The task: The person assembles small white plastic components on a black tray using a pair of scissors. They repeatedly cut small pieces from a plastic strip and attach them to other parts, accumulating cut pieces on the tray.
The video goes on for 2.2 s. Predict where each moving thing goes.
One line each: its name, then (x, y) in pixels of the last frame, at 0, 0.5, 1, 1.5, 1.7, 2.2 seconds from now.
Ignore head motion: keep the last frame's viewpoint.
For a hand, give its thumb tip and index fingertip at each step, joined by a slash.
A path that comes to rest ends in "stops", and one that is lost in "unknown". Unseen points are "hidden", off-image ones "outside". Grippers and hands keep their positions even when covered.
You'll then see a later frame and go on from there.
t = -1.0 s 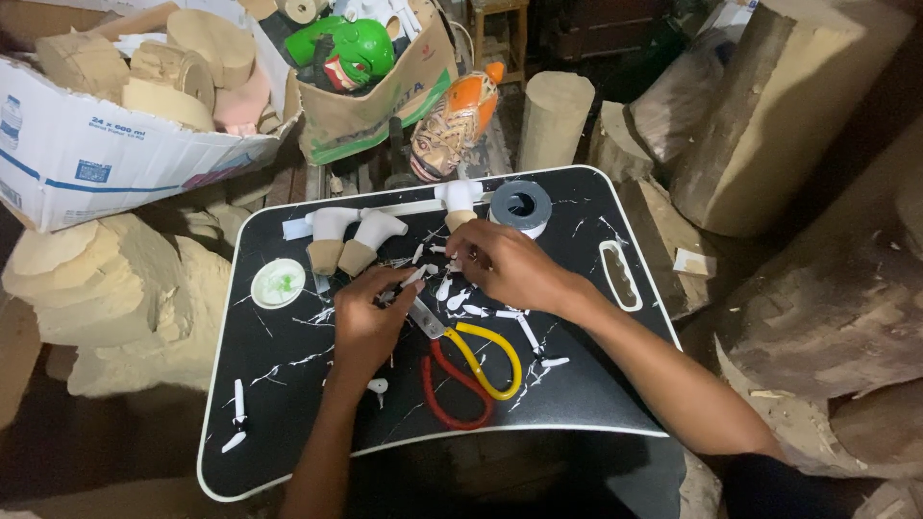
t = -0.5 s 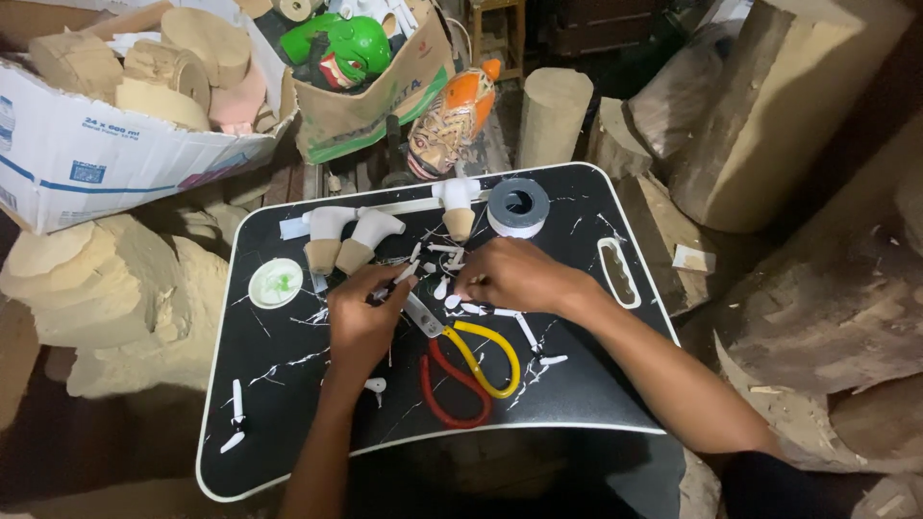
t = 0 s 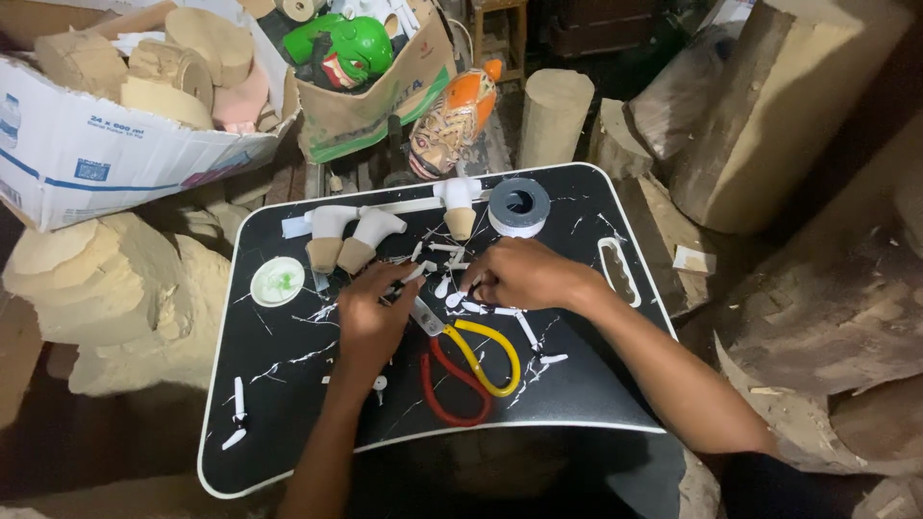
small white plastic part with black joint: (405, 281) (418, 288) (427, 284) stops
left hand: (420, 276)/(418, 269) (434, 285)/(432, 279) (439, 279)/(443, 275) (437, 278)/(434, 280) (443, 281)/(437, 277) (447, 286)/(446, 270)
right hand: (477, 295)/(465, 290) (432, 280)/(428, 275) (444, 259)/(437, 261) (442, 262)/(429, 259) (444, 261)/(431, 259) (443, 258)/(443, 263)

